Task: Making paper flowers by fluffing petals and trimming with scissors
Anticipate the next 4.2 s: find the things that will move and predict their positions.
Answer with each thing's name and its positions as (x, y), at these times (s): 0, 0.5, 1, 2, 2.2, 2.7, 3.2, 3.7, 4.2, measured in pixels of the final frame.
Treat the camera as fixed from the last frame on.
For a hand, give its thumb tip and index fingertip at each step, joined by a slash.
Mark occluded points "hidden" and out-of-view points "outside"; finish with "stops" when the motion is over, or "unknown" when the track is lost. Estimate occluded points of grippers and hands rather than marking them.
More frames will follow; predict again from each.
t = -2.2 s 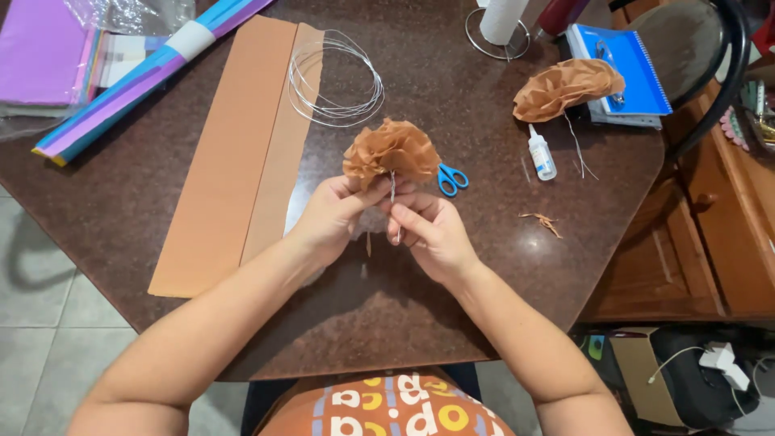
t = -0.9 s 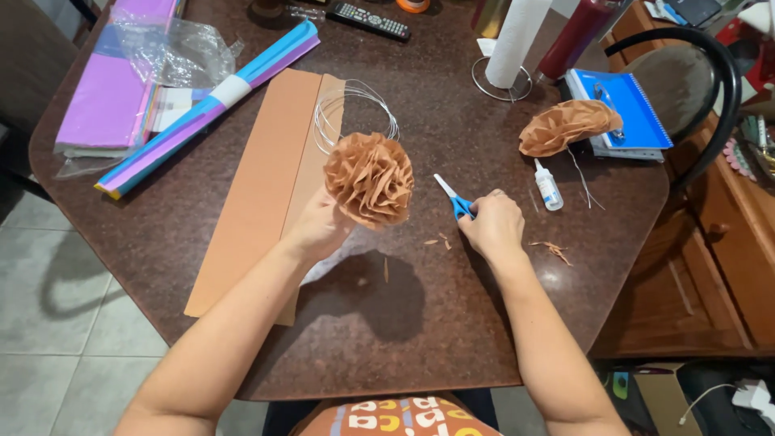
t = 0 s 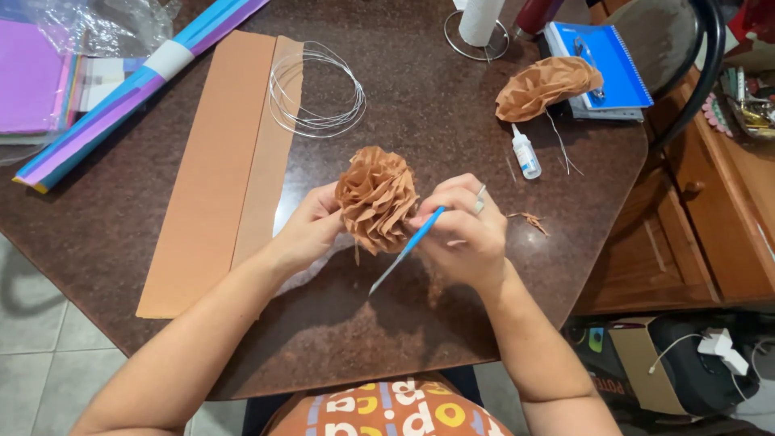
round brown paper flower with wire stem: (377, 200) (376, 196) (360, 170) (332, 150) (330, 149) (333, 157) (337, 163) stops
blue-handled scissors: (409, 246) (445, 216) (456, 203) (392, 195) (388, 198) (391, 198) stops
left hand: (377, 200)/(384, 201) (357, 194)/(357, 208) (348, 179)/(351, 180) (327, 165)/(326, 160) (324, 164)/(322, 159) (326, 163)/(327, 172) (323, 170)/(325, 183) (323, 168)/(332, 180) (317, 164)/(329, 178)
right hand: (404, 223)/(412, 222) (414, 211)/(434, 202) (428, 208)/(445, 202) (397, 218)/(418, 223) (391, 222)/(414, 224) (394, 224)/(414, 228) (392, 224)/(416, 224) (396, 221)/(416, 226) (400, 221)/(417, 228)

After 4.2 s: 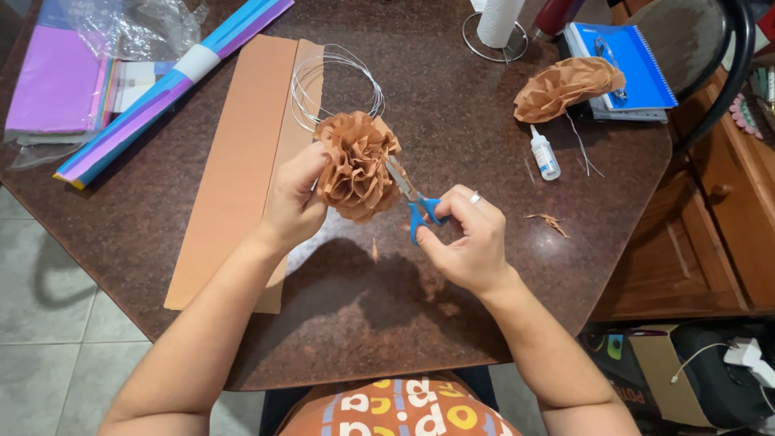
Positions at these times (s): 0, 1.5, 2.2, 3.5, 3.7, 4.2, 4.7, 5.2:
round brown paper flower with wire stem: (357, 165) (360, 166) (332, 133) (358, 156) (361, 159) (363, 162) (343, 138) (340, 142)
blue-handled scissors: (414, 200) (413, 201) (427, 199) (405, 202) (404, 205) (424, 215) (436, 185) (413, 199)
left hand: (340, 163)/(351, 176) (326, 168)/(349, 169) (332, 151)/(344, 138) (352, 168)/(363, 160) (356, 171)/(365, 162) (357, 168)/(371, 165) (323, 156)/(348, 147) (337, 160)/(349, 159)
right hand: (419, 219)/(437, 226) (404, 229)/(432, 223) (405, 226)/(420, 224) (406, 228)/(424, 233) (403, 230)/(425, 229) (410, 219)/(431, 234) (424, 199)/(419, 227) (391, 228)/(421, 219)

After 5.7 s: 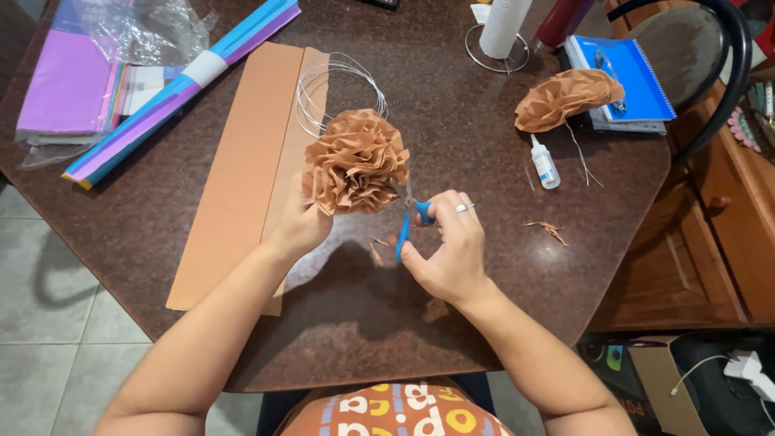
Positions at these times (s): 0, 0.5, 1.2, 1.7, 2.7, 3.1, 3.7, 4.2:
left hand: (355, 170)/(360, 178) (351, 176)/(352, 176) (358, 191)/(372, 171) (356, 182)/(368, 186) (348, 177)/(351, 177) (352, 173)/(359, 170) (357, 176)/(355, 189) (356, 177)/(354, 193)
right hand: (398, 235)/(423, 229) (401, 232)/(424, 231) (404, 230)/(427, 230) (395, 236)/(423, 233) (387, 243)/(423, 229) (403, 235)/(428, 235) (408, 233)/(427, 240) (412, 233)/(428, 245)

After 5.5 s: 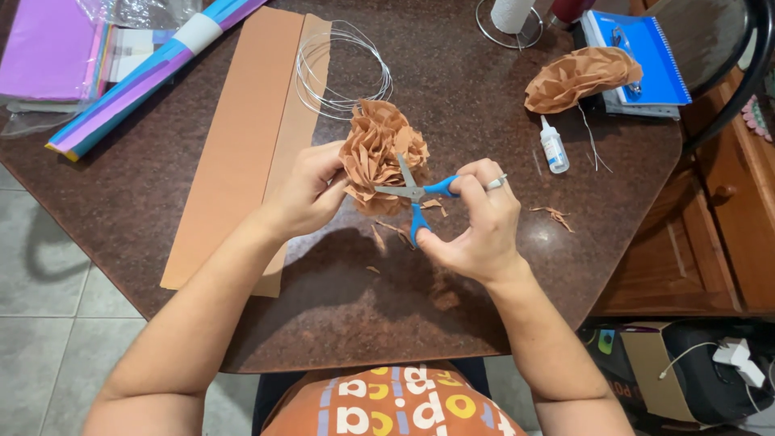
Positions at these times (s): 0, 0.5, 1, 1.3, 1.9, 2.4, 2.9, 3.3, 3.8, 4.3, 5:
round brown paper flower with wire stem: (383, 156) (380, 154) (374, 146) (369, 145) (382, 165) (377, 160) (379, 160) (381, 163) (380, 161) (386, 166) (378, 140)
blue-handled scissors: (417, 194) (419, 196) (468, 182) (426, 199) (429, 191) (427, 193) (427, 198) (427, 190) (427, 194) (434, 192) (456, 164)
left hand: (361, 165)/(365, 181) (358, 164)/(363, 179) (353, 157)/(352, 173) (354, 156)/(352, 172) (361, 169)/(361, 188) (352, 164)/(356, 184) (355, 163)/(360, 180) (349, 162)/(357, 174) (346, 161)/(354, 175) (350, 162)/(358, 179) (372, 166)/(383, 145)
right hand: (419, 220)/(452, 200) (419, 212)/(446, 222) (435, 196)/(448, 205) (397, 228)/(431, 215) (403, 221)/(443, 203) (418, 212)/(436, 222) (404, 224)/(437, 214) (410, 218)/(446, 203) (419, 213)/(445, 221) (430, 207)/(447, 223) (472, 169)/(479, 164)

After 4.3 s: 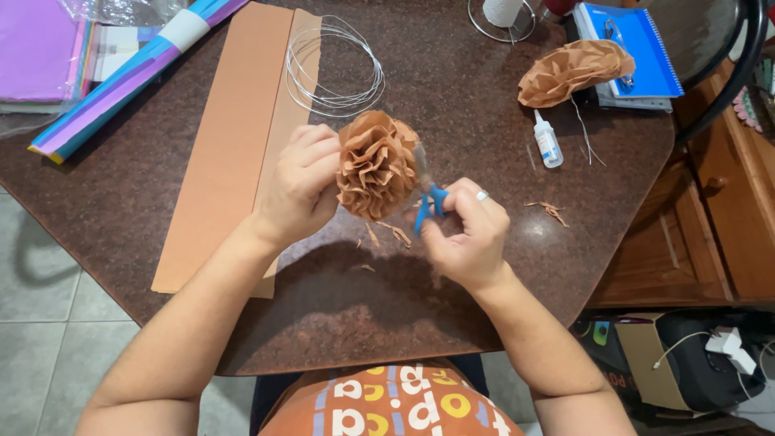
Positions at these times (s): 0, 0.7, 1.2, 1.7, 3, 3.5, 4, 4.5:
round brown paper flower with wire stem: (378, 163) (369, 137) (387, 154) (393, 183) (386, 160) (400, 179) (391, 168) (398, 177)
blue-handled scissors: (426, 190) (449, 160) (454, 165) (454, 165) (517, 176) (479, 199) (523, 169) (462, 198)
left hand: (340, 160)/(349, 178) (363, 164)/(375, 142) (398, 187)/(395, 183) (401, 207)/(385, 203) (384, 178)/(373, 189) (401, 195)/(392, 206) (389, 184)/(381, 190) (403, 194)/(392, 203)
right hand: (423, 205)/(440, 220) (465, 165)/(472, 160) (389, 202)/(388, 196) (390, 209)/(388, 202) (466, 184)/(486, 177) (437, 201)/(458, 195) (468, 196)/(486, 183) (433, 196)/(451, 191)

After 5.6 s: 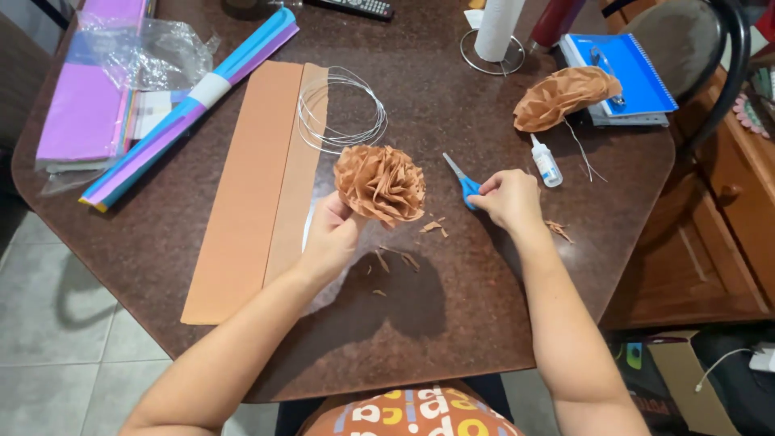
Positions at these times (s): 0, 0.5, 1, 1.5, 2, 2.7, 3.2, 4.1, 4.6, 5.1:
round brown paper flower with wire stem: (380, 185) (407, 183) (399, 210) (403, 217) (368, 174) (371, 188) (370, 196) (370, 192) (347, 170) (358, 182)
blue-handled scissors: (465, 182) (466, 187) (466, 187) (466, 187) (467, 187) (436, 210) (422, 213) (448, 213) (432, 210) (412, 217)
left hand: (386, 199)/(392, 194) (401, 214)/(399, 216) (404, 223)/(387, 236) (403, 231)/(386, 245) (378, 192)/(372, 186) (359, 196)/(357, 203) (364, 207)/(359, 210) (361, 201)/(354, 210) (342, 181)/(342, 198) (358, 190)/(355, 206)
right hand: (474, 198)/(482, 191) (396, 220)/(396, 226) (388, 246)/(391, 246) (395, 248)/(409, 258) (478, 201)/(488, 195) (423, 241)/(443, 226) (421, 243)/(441, 225) (434, 218)/(445, 232) (415, 233)/(428, 224) (391, 250)/(417, 236)

